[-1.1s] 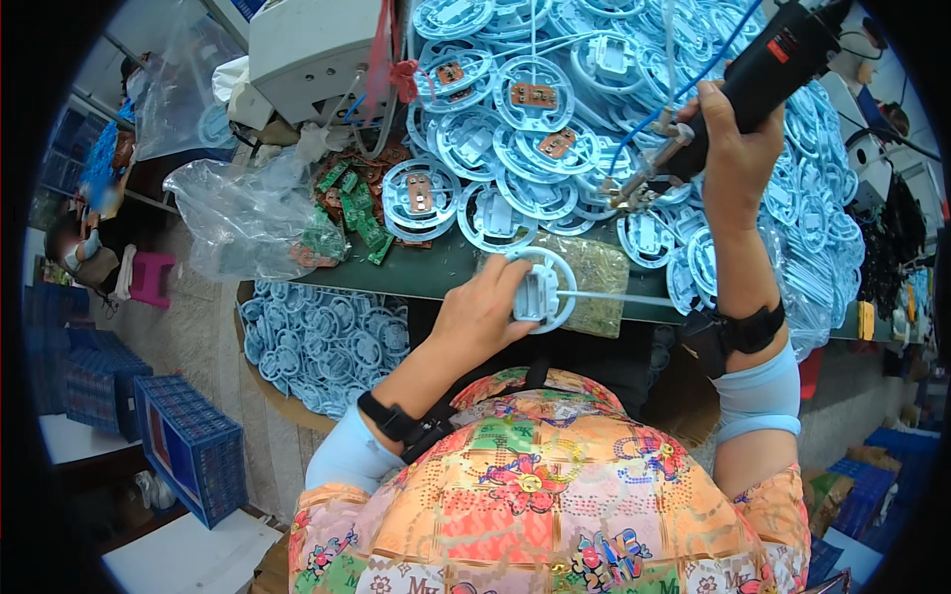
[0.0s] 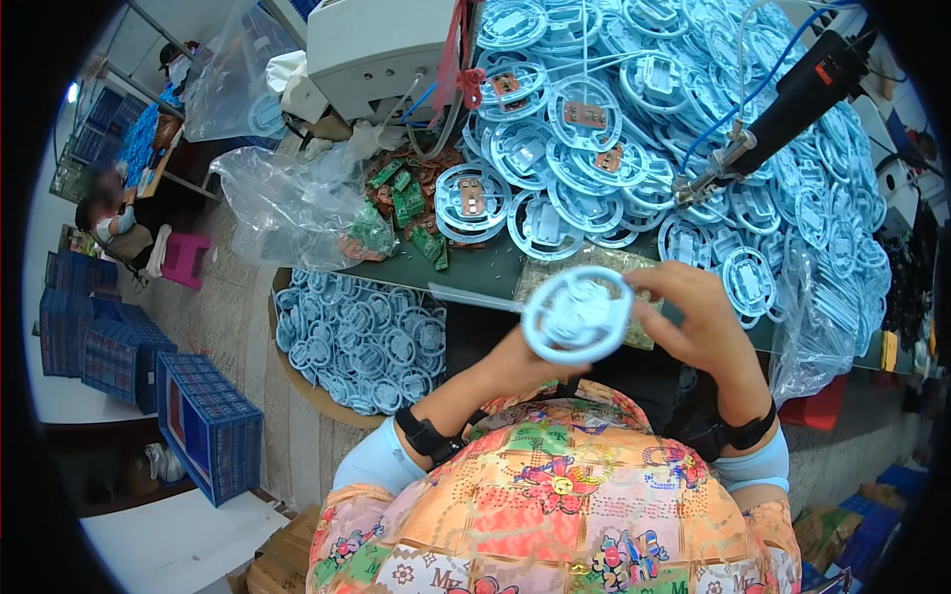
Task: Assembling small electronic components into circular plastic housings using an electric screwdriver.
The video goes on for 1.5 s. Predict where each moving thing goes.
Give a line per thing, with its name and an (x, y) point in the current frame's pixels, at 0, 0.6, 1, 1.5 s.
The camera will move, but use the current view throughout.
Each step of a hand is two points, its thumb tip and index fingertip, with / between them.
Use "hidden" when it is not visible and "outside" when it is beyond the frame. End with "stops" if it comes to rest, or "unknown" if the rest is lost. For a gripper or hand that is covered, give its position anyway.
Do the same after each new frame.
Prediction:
light blue circular plastic housing with long stem: (576, 315) (651, 349) hidden hidden
left hand: (586, 363)/(591, 321) (607, 390)/(625, 344) (476, 289)/(473, 281) (496, 296)/(493, 286)
right hand: (659, 293)/(653, 255) (646, 363)/(640, 320) (659, 284)/(667, 263) (632, 184)/(617, 160)

